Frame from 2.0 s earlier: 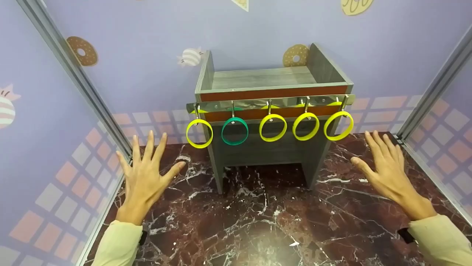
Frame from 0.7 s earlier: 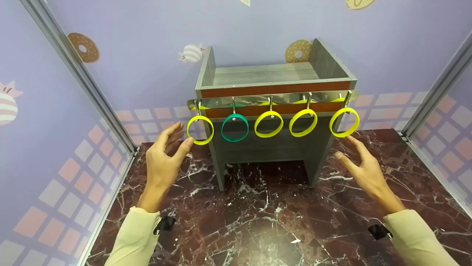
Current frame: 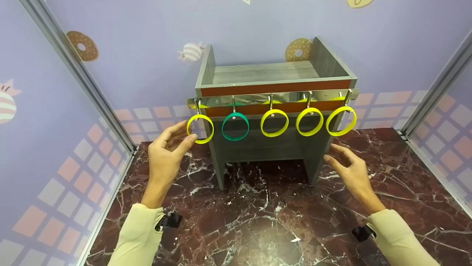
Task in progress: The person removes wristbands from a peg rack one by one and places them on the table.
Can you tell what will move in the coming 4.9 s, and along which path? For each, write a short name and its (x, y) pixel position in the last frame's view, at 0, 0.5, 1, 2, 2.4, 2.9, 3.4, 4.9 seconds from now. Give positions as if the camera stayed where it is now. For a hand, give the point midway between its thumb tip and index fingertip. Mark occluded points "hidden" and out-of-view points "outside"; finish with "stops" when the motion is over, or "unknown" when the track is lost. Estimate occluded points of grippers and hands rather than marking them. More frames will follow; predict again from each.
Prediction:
yellow wristband: (200, 129) (200, 129) (200, 129) (195, 131) (198, 147) (200, 164) (203, 177) (209, 193)
left hand: (189, 127) (188, 129) (188, 128) (180, 128) (182, 143) (186, 160) (191, 172) (197, 189)

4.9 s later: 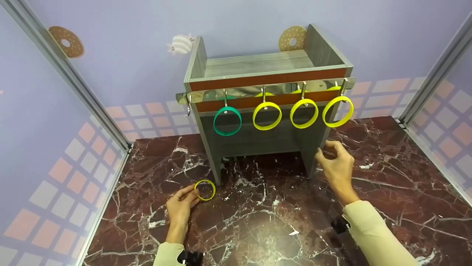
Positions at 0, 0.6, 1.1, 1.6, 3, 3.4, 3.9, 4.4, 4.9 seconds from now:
green wristband: (227, 121) (227, 121) (227, 121) (227, 121) (227, 121) (227, 121) (227, 120) (223, 123) (209, 140)
left hand: (194, 186) (193, 186) (193, 186) (195, 177) (215, 132) (216, 129) (213, 123) (207, 125) (195, 139)

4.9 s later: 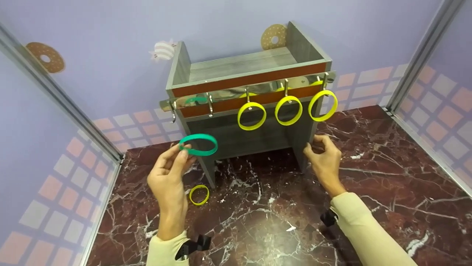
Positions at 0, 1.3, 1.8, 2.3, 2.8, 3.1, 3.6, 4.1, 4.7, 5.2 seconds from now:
green wristband: (198, 145) (180, 180) (178, 189) (181, 193) (179, 194) (178, 195) (177, 201) stops
left hand: (183, 145) (168, 181) (167, 190) (169, 194) (169, 194) (171, 195) (168, 200) (170, 190) (175, 180) (177, 176)

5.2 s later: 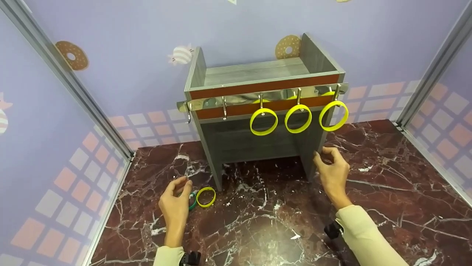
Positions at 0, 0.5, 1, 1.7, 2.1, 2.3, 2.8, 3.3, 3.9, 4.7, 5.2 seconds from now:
left hand: (186, 176) (190, 174) (197, 165) (206, 157) (210, 158) stops
right hand: (315, 149) (315, 149) (315, 149) (315, 150) (315, 149) (315, 149) (315, 150) (316, 150) (315, 150) (315, 149) (322, 140)

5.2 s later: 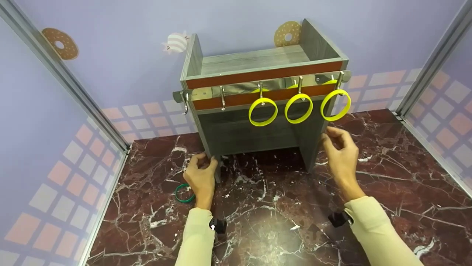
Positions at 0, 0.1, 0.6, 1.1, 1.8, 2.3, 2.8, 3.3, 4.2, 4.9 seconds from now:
yellow wristband: (336, 105) (336, 105) (336, 105) (336, 106) (338, 103) (346, 104) (348, 110) (346, 118) (338, 139) (334, 153)
right hand: (323, 130) (325, 126) (338, 113) (339, 108) (346, 103) (354, 105) (357, 110) (355, 116) (346, 137) (341, 151)

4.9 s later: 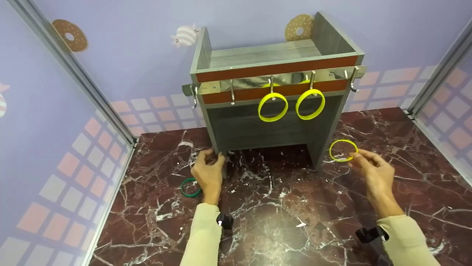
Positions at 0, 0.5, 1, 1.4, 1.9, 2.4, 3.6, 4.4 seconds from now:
yellow wristband: (343, 151) (342, 158) (338, 163) (336, 165) (333, 168) (332, 171) stops
right hand: (351, 149) (349, 156) (344, 161) (343, 163) (340, 165) (340, 168) (337, 156) (327, 148)

